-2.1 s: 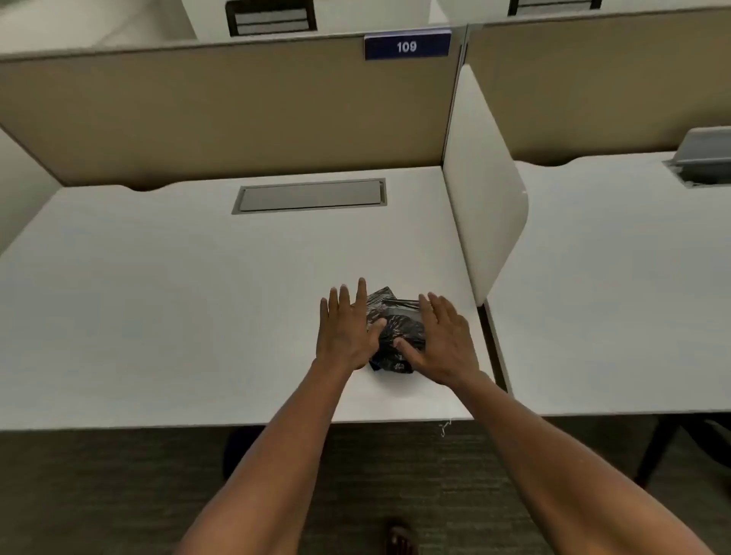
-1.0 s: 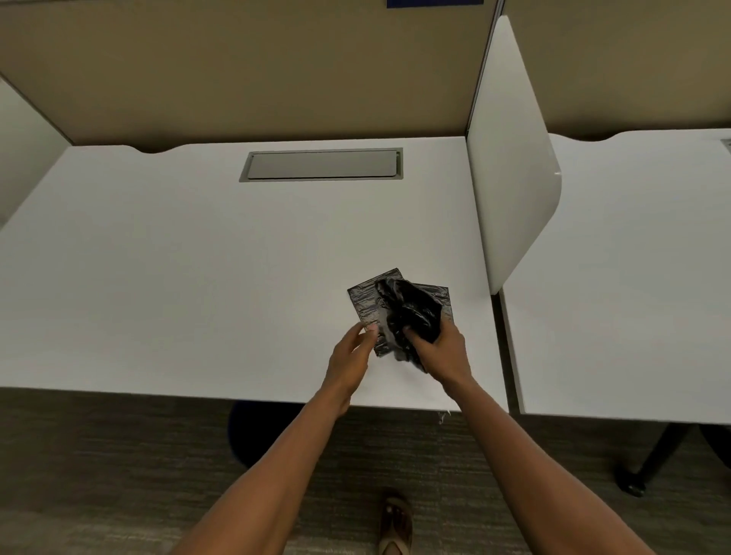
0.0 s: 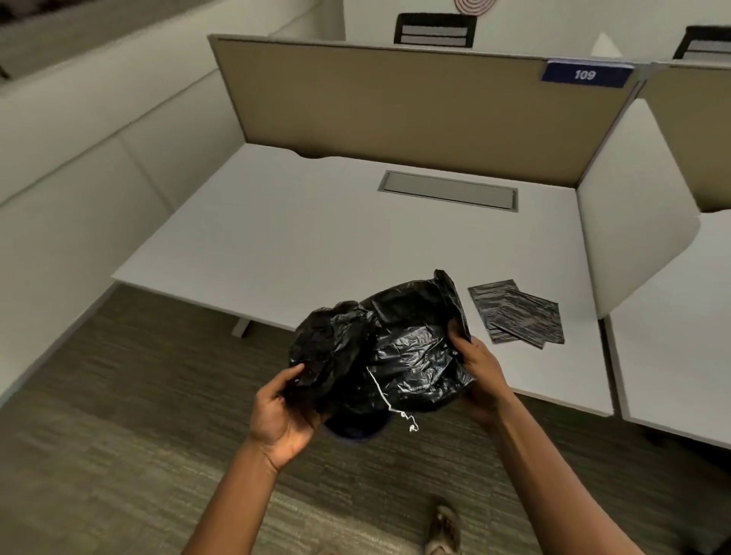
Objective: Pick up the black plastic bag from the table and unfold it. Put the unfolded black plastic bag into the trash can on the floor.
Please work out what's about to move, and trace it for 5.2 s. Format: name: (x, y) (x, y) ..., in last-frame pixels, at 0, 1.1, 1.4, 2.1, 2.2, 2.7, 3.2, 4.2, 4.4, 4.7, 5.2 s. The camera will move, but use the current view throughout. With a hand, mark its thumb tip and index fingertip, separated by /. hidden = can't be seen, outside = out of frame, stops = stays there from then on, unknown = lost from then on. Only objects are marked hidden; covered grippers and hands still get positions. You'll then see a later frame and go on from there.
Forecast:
black plastic bag: (383, 349) (288, 390) (253, 427) (214, 488) (213, 496) (223, 487) (255, 507) (290, 494) (272, 534) (305, 495) (321, 495)
left hand: (305, 369)/(327, 360) (175, 451)/(187, 443) (176, 450)/(152, 444) (218, 459)/(213, 425) (201, 451)/(196, 426) (113, 404)/(110, 366) (264, 512)/(274, 450) (241, 483)/(216, 478) unknown
right hand: (442, 325)/(423, 333) (392, 351)/(381, 341) (312, 372)/(307, 381) (259, 427)/(251, 425) (275, 418)/(264, 432) (336, 398)/(321, 420) (283, 445)/(313, 438) (326, 402)/(314, 414) (343, 409)/(326, 418) (367, 428)/(355, 450) (375, 416)/(354, 424)

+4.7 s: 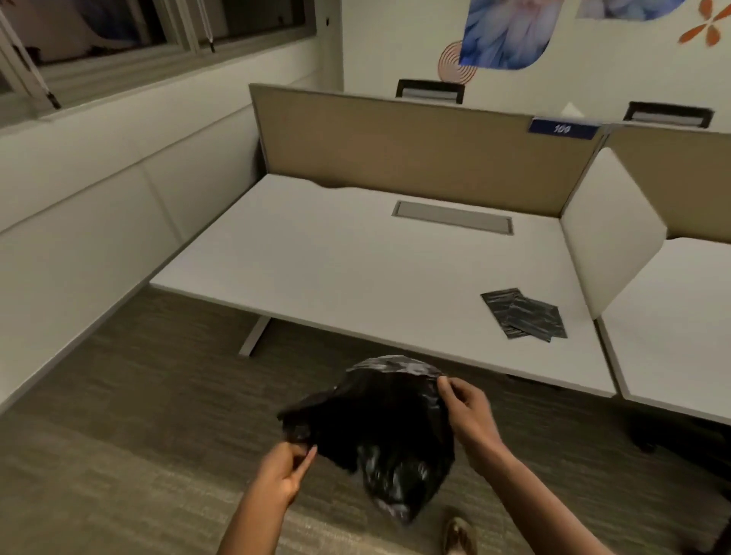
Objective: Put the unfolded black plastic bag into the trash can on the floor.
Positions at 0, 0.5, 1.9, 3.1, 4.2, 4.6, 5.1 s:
black plastic bag: (386, 433) (399, 434) (430, 371) (428, 318) (374, 375) (381, 395) (372, 395)
left hand: (308, 457)/(310, 439) (341, 411)/(358, 426) (364, 352)/(374, 358) (366, 351)/(352, 332) (324, 375)/(335, 377) (328, 405)/(333, 408) (310, 412)/(310, 415)
right hand: (436, 374)/(426, 394) (440, 366)/(421, 375) (483, 330)/(471, 348) (495, 295)/(490, 314) (422, 366)/(421, 362) (425, 401)/(421, 395) (423, 379)/(424, 380)

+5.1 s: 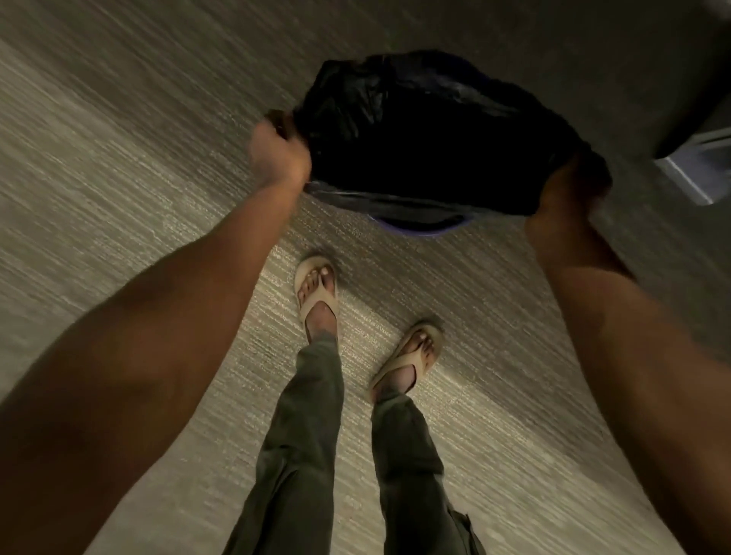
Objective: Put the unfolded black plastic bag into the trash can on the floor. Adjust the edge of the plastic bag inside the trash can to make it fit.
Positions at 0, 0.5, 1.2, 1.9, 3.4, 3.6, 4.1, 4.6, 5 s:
black plastic bag: (434, 140) (419, 187) (416, 196) (424, 184) (423, 148) (427, 144) (423, 147) stops
round blue trash can: (420, 222) (420, 222) (420, 222) (420, 222) (420, 222) (412, 133) (421, 143) stops
left hand: (282, 120)/(284, 123) (316, 167)/(307, 165) (308, 178)/(305, 183) (372, 165)/(374, 147) (375, 67)/(372, 78) (363, 74)/(350, 54) (402, 80)/(382, 50) (405, 172)/(424, 135) (388, 181)/(412, 139)
right hand: (578, 157)/(570, 156) (521, 209)/(523, 204) (506, 208)/(509, 205) (474, 172)/(469, 166) (448, 72)/(480, 60) (502, 75)/(531, 76) (500, 92)/(520, 89) (438, 164)/(443, 127) (446, 177)/(455, 151)

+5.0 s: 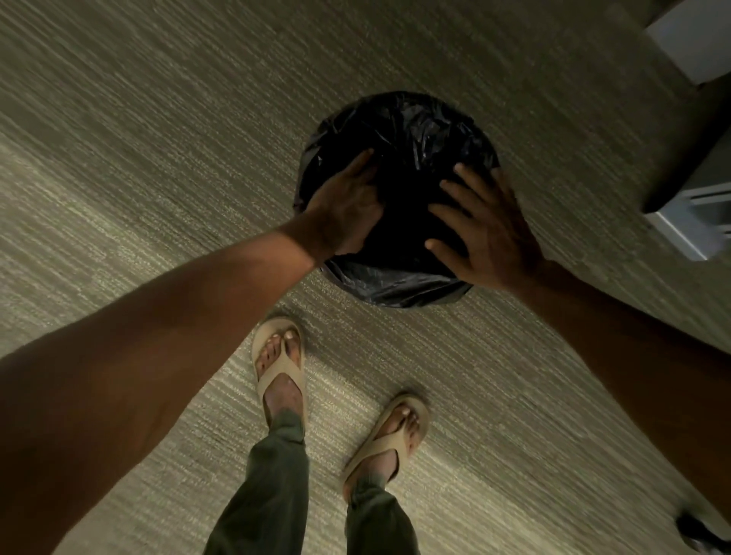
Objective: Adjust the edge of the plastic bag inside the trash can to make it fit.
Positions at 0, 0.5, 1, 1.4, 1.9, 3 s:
black plastic bag: (399, 199) (398, 201) (402, 199) (401, 200) (362, 166) outside
round blue trash can: (399, 199) (399, 199) (399, 199) (401, 200) (361, 165) outside
left hand: (361, 239)/(389, 191) (410, 288)/(385, 277) (351, 209)/(348, 196) (328, 260)/(317, 243) (285, 220)/(279, 210) (151, 85)/(156, 72)
right hand: (430, 237)/(439, 207) (421, 210)/(401, 202) (492, 191)/(497, 185) (460, 277)/(453, 271) (428, 240)/(424, 233) (298, 64)/(302, 61)

